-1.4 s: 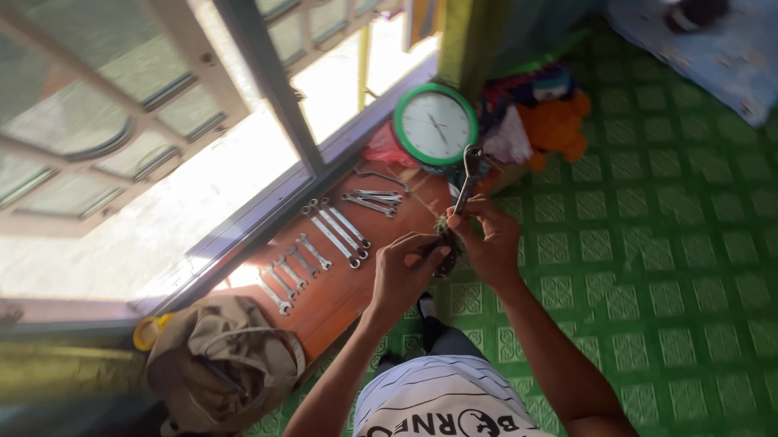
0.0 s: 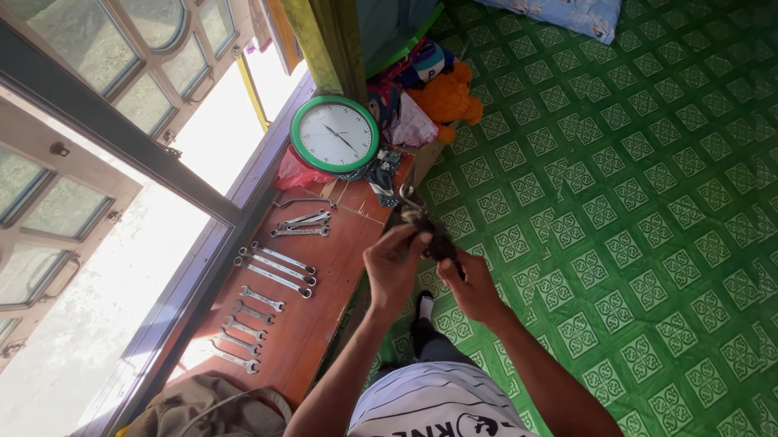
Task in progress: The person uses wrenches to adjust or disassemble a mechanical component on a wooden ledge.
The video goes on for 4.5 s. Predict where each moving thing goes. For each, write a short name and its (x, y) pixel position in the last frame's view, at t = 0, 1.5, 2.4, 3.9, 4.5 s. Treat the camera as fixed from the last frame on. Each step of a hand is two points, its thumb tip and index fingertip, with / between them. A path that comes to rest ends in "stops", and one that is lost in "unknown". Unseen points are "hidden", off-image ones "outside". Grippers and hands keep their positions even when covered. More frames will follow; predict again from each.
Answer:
long offset ring wrench: (434, 237) (440, 249) (443, 254) (421, 254) (419, 257)
dark polka-dot cloth: (430, 235) (449, 247) (445, 240) (422, 240) (401, 237)
left hand: (426, 238)/(425, 229) (438, 239)/(436, 231) (436, 237)/(432, 216) (400, 236)/(398, 208) (389, 243)/(390, 228)
right hand: (440, 260)/(437, 270) (438, 279)/(436, 282) (464, 263)/(463, 280) (437, 272)/(435, 293) (422, 267)/(418, 280)

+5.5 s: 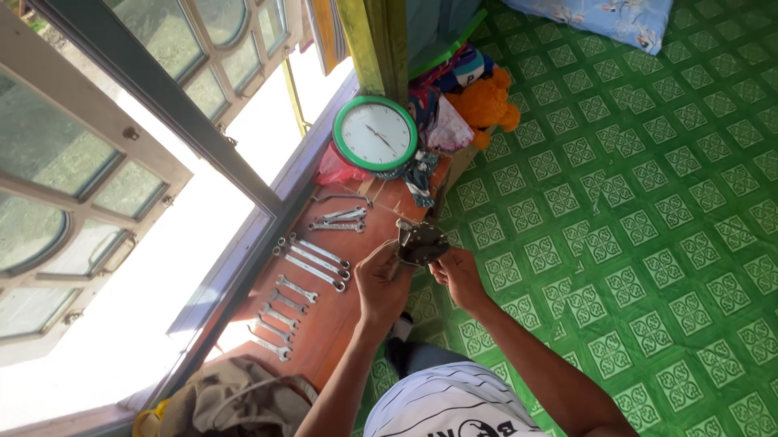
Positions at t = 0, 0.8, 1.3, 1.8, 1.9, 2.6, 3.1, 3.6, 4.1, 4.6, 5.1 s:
long offset ring wrench: (425, 252) (382, 214) (398, 206) (399, 195) (399, 202) (394, 207) (350, 231) (268, 280) (292, 312) (305, 306) (293, 329)
dark polka-dot cloth: (423, 244) (380, 203) (389, 189) (394, 202) (389, 198) (383, 191) (332, 218) (259, 284) (287, 332) (305, 340) (297, 324)
left hand: (414, 258)/(415, 248) (364, 209)/(366, 201) (370, 191)/(372, 175) (380, 202)/(383, 185) (375, 196)/(378, 178) (371, 195)/(370, 182) (321, 221)/(318, 209) (249, 286)/(245, 279) (282, 332)/(277, 325) (297, 342)/(290, 334) (284, 339)/(294, 332)
right hand: (437, 251)/(442, 271) (390, 222)/(384, 232) (416, 206)/(403, 225) (430, 198)/(381, 217) (427, 204)/(388, 222) (419, 204)/(396, 235) (368, 224)/(353, 249) (295, 287)/(299, 299) (322, 328)/(327, 340) (342, 318)/(331, 319) (327, 333)/(343, 352)

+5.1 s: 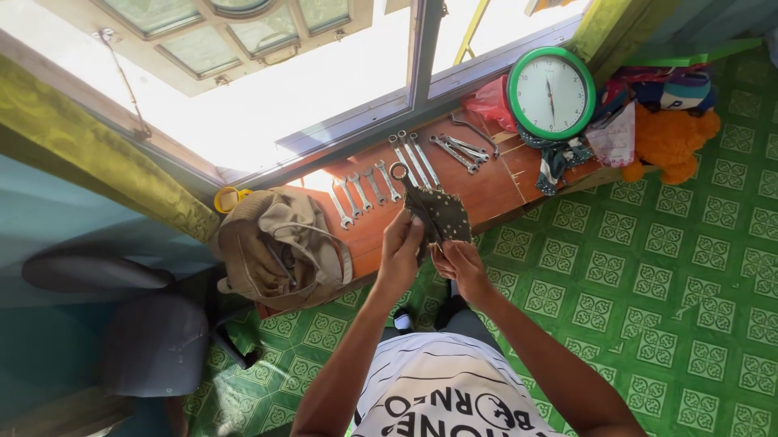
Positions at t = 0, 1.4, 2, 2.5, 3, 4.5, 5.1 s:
long offset ring wrench: (424, 216) (492, 122) (476, 129) (471, 144) (499, 136) (684, 202) (658, 184)
dark polka-dot cloth: (438, 216) (455, 137) (449, 118) (451, 128) (504, 140) (587, 186) (581, 194)
left hand: (419, 218)/(430, 219) (449, 137)/(449, 119) (441, 114)/(439, 110) (444, 127)/(435, 125) (502, 136)/(508, 127) (584, 181)/(581, 160) (597, 206)/(634, 175)
right hand: (450, 242)/(445, 266) (516, 107)/(513, 103) (498, 113)/(489, 125) (494, 133)/(491, 159) (516, 156)/(505, 180) (606, 231)/(632, 247) (576, 225)/(617, 236)

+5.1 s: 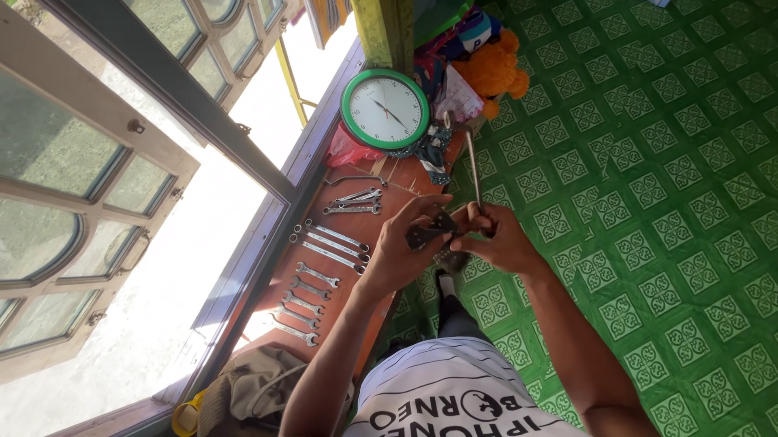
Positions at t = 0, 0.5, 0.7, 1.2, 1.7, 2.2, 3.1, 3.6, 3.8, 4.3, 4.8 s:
long offset ring wrench: (474, 174) (492, 156) (495, 155) (482, 161) (429, 166) (341, 176) (241, 197) (217, 236) (229, 249) (230, 271) (248, 338)
dark polka-dot cloth: (433, 231) (442, 226) (438, 223) (433, 230) (405, 233) (326, 267) (259, 278) (240, 314) (249, 321) (254, 355) (242, 355)
left hand: (447, 237)/(447, 197) (444, 249)/(430, 204) (425, 233)/(411, 199) (397, 225)/(378, 198) (392, 252)/(370, 231) (331, 280)/(288, 257) (271, 292)/(240, 288) (235, 320)/(195, 324) (228, 332)/(187, 333) (249, 352)/(244, 350) (226, 374)/(240, 352)
right hand: (453, 248)/(486, 230) (452, 230)/(488, 219) (453, 228)/(490, 218) (442, 235)/(477, 222) (403, 241)/(433, 230) (329, 240)/(357, 230) (250, 255)/(275, 242) (253, 296)/(265, 266) (269, 301)/(276, 275) (270, 322)/(280, 299) (274, 366)/(285, 355)

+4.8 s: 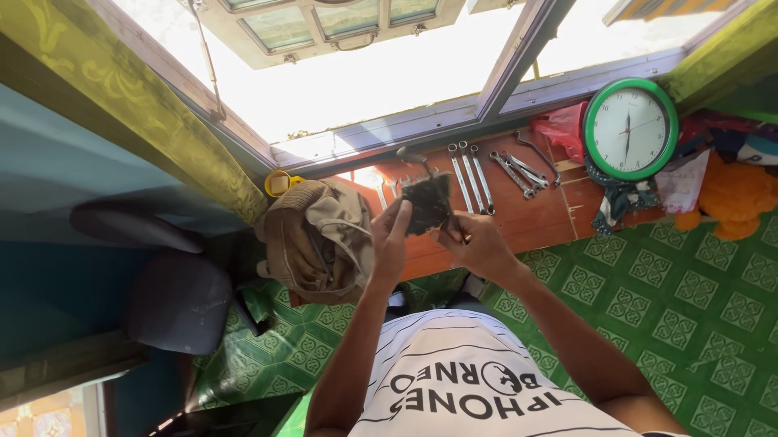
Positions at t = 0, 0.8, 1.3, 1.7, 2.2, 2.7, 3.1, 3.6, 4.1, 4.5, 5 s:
long offset ring wrench: (438, 197) (428, 206) (449, 212) (470, 207) (497, 179) (487, 169) (483, 165) (520, 143) (523, 145) (520, 151) (503, 166)
dark polka-dot cloth: (425, 203) (422, 216) (437, 215) (467, 205) (507, 183) (499, 168) (493, 183) (505, 194) (504, 207) (498, 198) (493, 210)
left hand: (406, 203)/(422, 198) (398, 211)/(419, 201) (422, 215)/(430, 200) (460, 205)/(462, 192) (497, 185)/(499, 177) (492, 172)/(494, 163) (487, 177)/(486, 169) (503, 197)/(499, 184) (499, 196)/(498, 193) (490, 199)/(491, 191) (499, 209)/(492, 195)
right hand: (433, 235)/(446, 236) (438, 230)/(432, 228) (458, 234)/(453, 233) (480, 227)/(473, 227) (513, 203)/(504, 207) (513, 189)/(508, 200) (523, 151)/(508, 150) (518, 141)/(509, 141) (526, 139)/(514, 135) (520, 145)/(514, 145) (499, 173)/(496, 169)

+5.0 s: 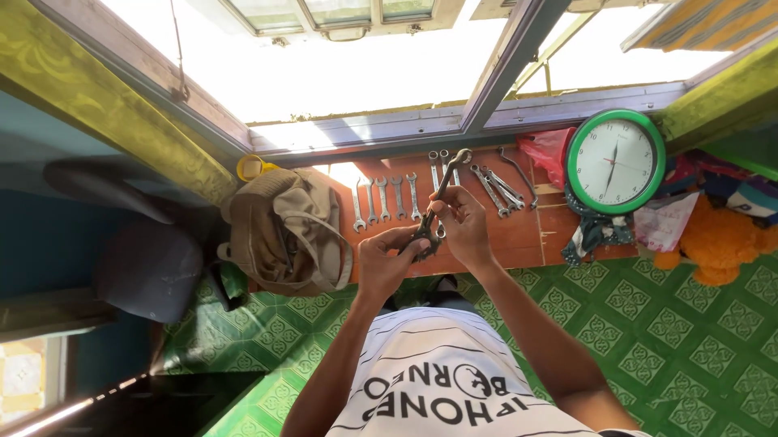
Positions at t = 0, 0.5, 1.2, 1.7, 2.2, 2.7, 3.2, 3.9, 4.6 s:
long offset ring wrench: (439, 197) (417, 229) (407, 244) (433, 248) (464, 232) (479, 239) (478, 232) (469, 218) (462, 224)
dark polka-dot cloth: (421, 242) (389, 206) (398, 225) (426, 231) (456, 213) (483, 220) (472, 215) (436, 198) (434, 223)
left hand: (426, 242)/(422, 226) (379, 218)/(382, 201) (393, 232)/(397, 216) (418, 236)/(419, 223) (448, 205)/(439, 202) (482, 216)/(483, 199) (472, 217)/(471, 194) (442, 207)/(436, 182) (431, 222)/(428, 202)
right hand: (433, 204)/(433, 199) (415, 229)/(412, 227) (415, 249)/(416, 266) (440, 258)/(434, 259) (478, 246)/(483, 262) (496, 246)/(493, 269) (489, 239)/(483, 254) (481, 229)/(484, 235) (477, 233)/(478, 227)

